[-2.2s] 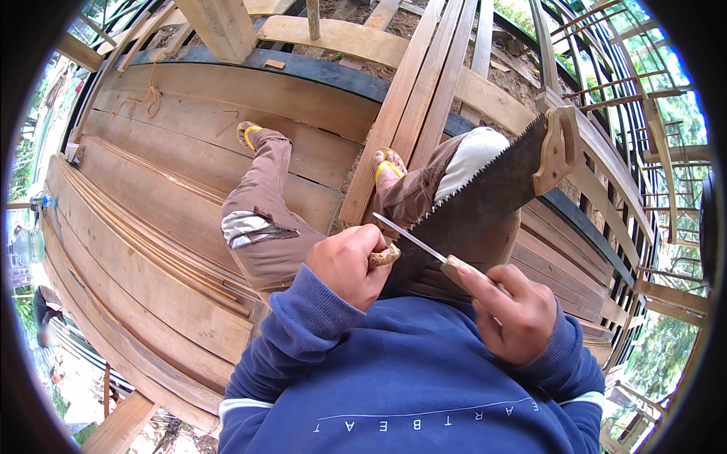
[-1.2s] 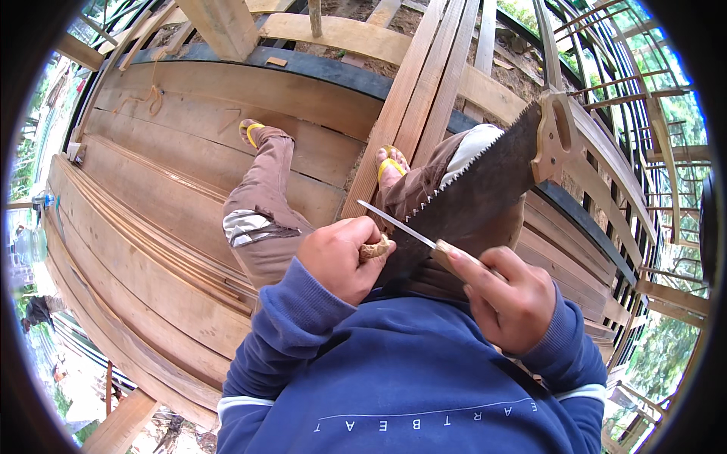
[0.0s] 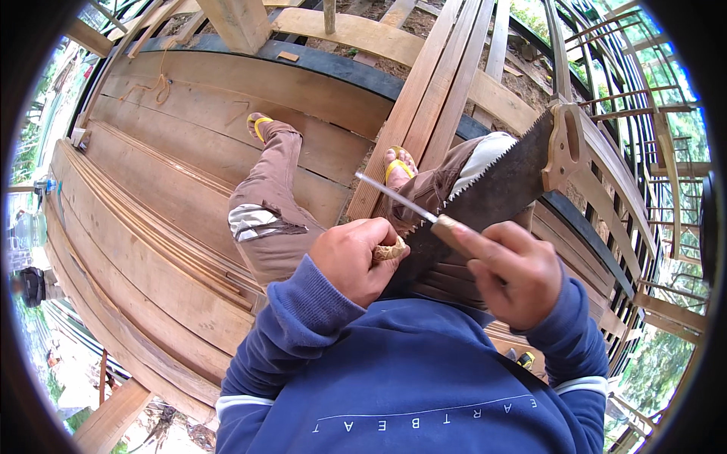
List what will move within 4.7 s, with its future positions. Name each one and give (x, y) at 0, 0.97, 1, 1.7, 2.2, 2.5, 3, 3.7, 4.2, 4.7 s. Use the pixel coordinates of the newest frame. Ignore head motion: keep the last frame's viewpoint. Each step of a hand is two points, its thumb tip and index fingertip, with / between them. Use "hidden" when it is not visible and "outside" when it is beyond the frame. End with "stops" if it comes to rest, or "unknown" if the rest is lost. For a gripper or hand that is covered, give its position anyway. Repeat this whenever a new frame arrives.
hand saw with wooden handle: (486, 201) (487, 197) (488, 196) (487, 201) (480, 196) (481, 195) (475, 189) (471, 196) stops
metal file with wooden handle: (429, 217) (431, 211) (435, 211) (476, 251) (428, 228) (456, 234) (432, 228) (612, 147) stops
tan tube-shaped file sheath: (389, 251) (387, 250) (388, 249) (387, 246) (377, 245) (381, 245) (377, 244) (370, 262) (357, 256) (365, 223)
left hand: (405, 250)/(388, 245) (403, 250)/(383, 246) (404, 250)/(384, 245) (401, 247)/(382, 244) (398, 247)/(379, 243) (396, 245)/(379, 242) (397, 244)/(376, 242) (389, 252)/(373, 250) (386, 252)/(372, 253) (401, 231)/(401, 229)
right hand: (485, 272)/(465, 238) (491, 259)/(464, 226) (497, 259)/(471, 225) (530, 289)/(508, 258) (497, 263)/(466, 233) (519, 272)/(492, 240) (497, 260)/(464, 232) (572, 171)/(581, 154) (570, 148)/(573, 152) (572, 153)/(565, 146)

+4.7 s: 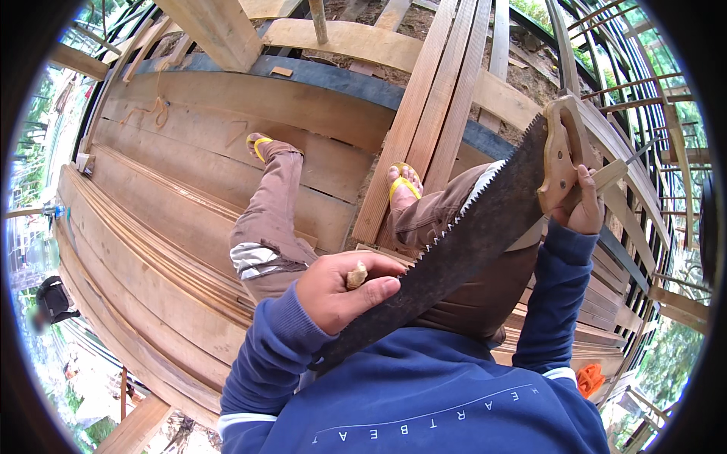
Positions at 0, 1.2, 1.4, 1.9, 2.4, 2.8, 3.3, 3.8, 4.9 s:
hand saw with wooden handle: (475, 236) (440, 148) (412, 120) (407, 163) (414, 168) (413, 168) (412, 166) (398, 169) (395, 170)
metal file with wooden handle: (627, 162) (615, 143) (558, 125) (499, 154) (408, 165) (395, 174) (394, 170) (394, 160) (386, 171)
tan tube-shaped file sheath: (357, 276) (290, 243) (311, 180) (332, 198) (350, 207) (357, 209) (358, 201) (341, 204) (357, 206)
left hand: (392, 286)/(396, 277) (273, 204)/(295, 199) (291, 144)/(306, 143) (321, 169)/(329, 173) (341, 179)/(344, 187) (350, 177)/(352, 188) (351, 171)/(351, 183) (332, 176)/(333, 187) (354, 178)/(354, 189)
right hand: (584, 170)/(576, 162) (576, 135)/(573, 131) (523, 123)/(521, 121) (475, 163)/(478, 165) (423, 182)/(425, 168) (417, 194)/(407, 176) (414, 188)/(406, 172) (411, 182)/(405, 163) (407, 189)/(396, 173)

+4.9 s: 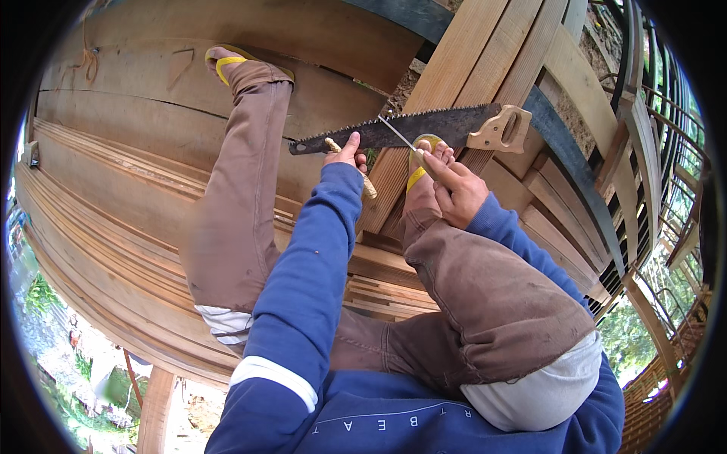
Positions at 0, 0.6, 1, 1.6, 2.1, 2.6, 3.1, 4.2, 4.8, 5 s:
hand saw with wooden handle: (418, 126) (418, 126) (420, 126) (417, 125) (420, 125) (416, 123) (416, 124) (422, 126) (409, 130) (403, 134)
metal file with wooden handle: (412, 148) (407, 150) (393, 132) (411, 150) (408, 146) (391, 131) (411, 146) (441, 138) (446, 138) (439, 139)
tan tube-shaped file sheath: (358, 171) (378, 172) (385, 176) (380, 173) (380, 174) (374, 172) (373, 173) (332, 130) (320, 140) (313, 152)
left hand: (357, 131)/(355, 145) (359, 126)/(369, 146) (361, 127)/(372, 147) (361, 126)/(370, 146) (358, 127)/(369, 147) (354, 127)/(364, 146) (355, 127)/(366, 146) (342, 132)/(330, 129) (328, 144)/(316, 141) (323, 153)/(311, 152)
right hand: (440, 183)/(427, 155) (424, 187)/(415, 151) (412, 165)/(401, 132) (430, 184)/(421, 150) (424, 176)/(415, 144) (409, 158)/(396, 133) (426, 173)/(419, 140) (455, 172)/(457, 140) (463, 174)/(458, 143) (460, 177)/(453, 146)

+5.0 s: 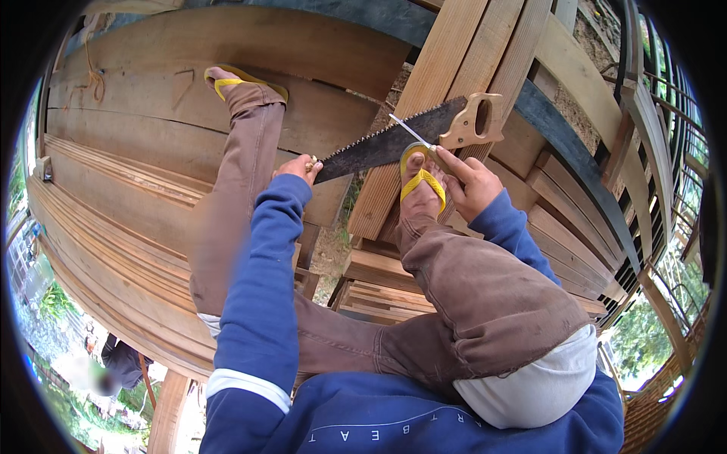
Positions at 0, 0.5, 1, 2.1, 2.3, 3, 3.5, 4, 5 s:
metal file with wooden handle: (427, 144) (416, 156) (420, 155) (413, 150) (401, 143) (421, 153) (417, 151) (413, 147) (391, 134)
tan tube-shaped file sheath: (310, 163) (358, 136) (359, 134) (360, 134) (357, 136) (360, 133) (359, 135) (354, 133) (349, 136)
left hand: (320, 163)/(309, 163) (366, 137)/(353, 137) (368, 138)/(355, 139) (369, 136)/(357, 137) (367, 138)/(355, 139) (368, 137)/(356, 138) (368, 138)/(356, 138) (365, 138)/(351, 137) (362, 139)/(347, 136)
right hand: (451, 181)/(441, 150) (444, 188)/(430, 162) (446, 184)/(433, 160) (432, 174)/(423, 153) (418, 166)/(409, 146) (442, 183)/(433, 159) (439, 178)/(430, 158) (432, 172)/(424, 151) (408, 153)/(398, 133)

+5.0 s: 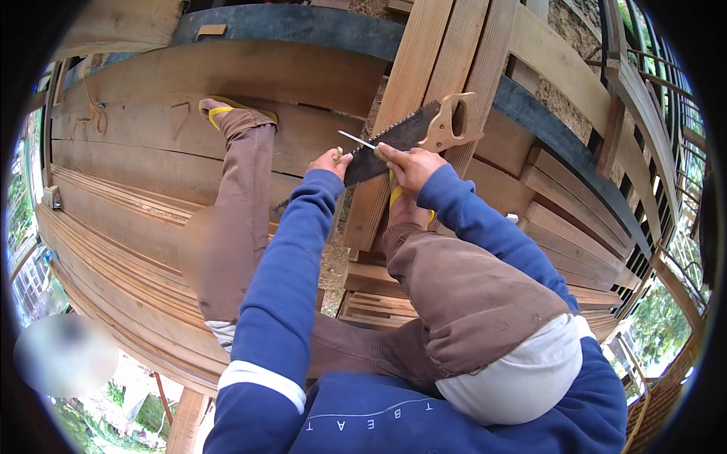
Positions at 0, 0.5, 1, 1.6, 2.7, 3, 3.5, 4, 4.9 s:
hand saw with wooden handle: (384, 146) (383, 153) (378, 150) (393, 142) (516, 447) (461, 380) outside stops
metal file with wooden handle: (374, 148) (397, 162) (404, 115) (499, 225) (626, 393) (598, 365) (469, 442) outside (406, 449)
tan tube-shaped file sheath: (338, 153) (344, 152) (343, 150) (344, 142) (423, 386) (363, 420) (311, 386) (290, 369) (320, 421)
left hand: (350, 155)/(337, 153) (353, 154)/(342, 156) (351, 155)/(341, 156) (352, 149)/(340, 145) (439, 397)/(428, 375) (325, 420)/(364, 415) (248, 373)/(274, 388) (243, 357)/(246, 363) (207, 426)/(252, 437)
right hand: (391, 164)/(381, 145) (418, 181)/(410, 164) (420, 146)/(418, 118) (475, 261)/(485, 254) (595, 374)/(597, 374) (562, 364)/(571, 359) (476, 452)/(491, 444) outside (439, 442)/outside

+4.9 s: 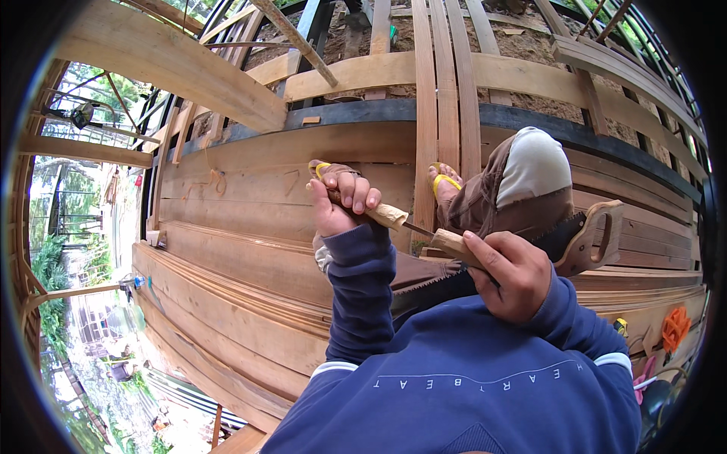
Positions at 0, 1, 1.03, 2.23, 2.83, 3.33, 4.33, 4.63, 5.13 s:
hand saw with wooden handle: (471, 280) (471, 280) (471, 280) (509, 247) (500, 246) (539, 239) (539, 124) (427, 180) (469, 109)
metal file with wooden handle: (434, 235) (435, 225) (438, 227) (645, 346) hidden hidden hidden hidden hidden
tan tube-shaped file sheath: (369, 207) (374, 174) (375, 171) (655, 342) hidden hidden hidden hidden hidden
left hand: (306, 179)/(328, 183) (350, 154)/(381, 171) (356, 153)/(387, 175) (460, 259)/(445, 254) (438, 243)/(425, 243) (457, 217)/(444, 200) (471, 192)/(484, 157) (415, 196)/(428, 187) (439, 131)/(442, 140)
right hand: (482, 271)/(472, 234) (455, 234)/(435, 229) (459, 235)/(438, 230) (641, 350)/(640, 354) (627, 261)/(629, 255) (625, 236)/(613, 231) (670, 236)/(648, 220) (565, 198)/(548, 196) (512, 214)/(517, 204)

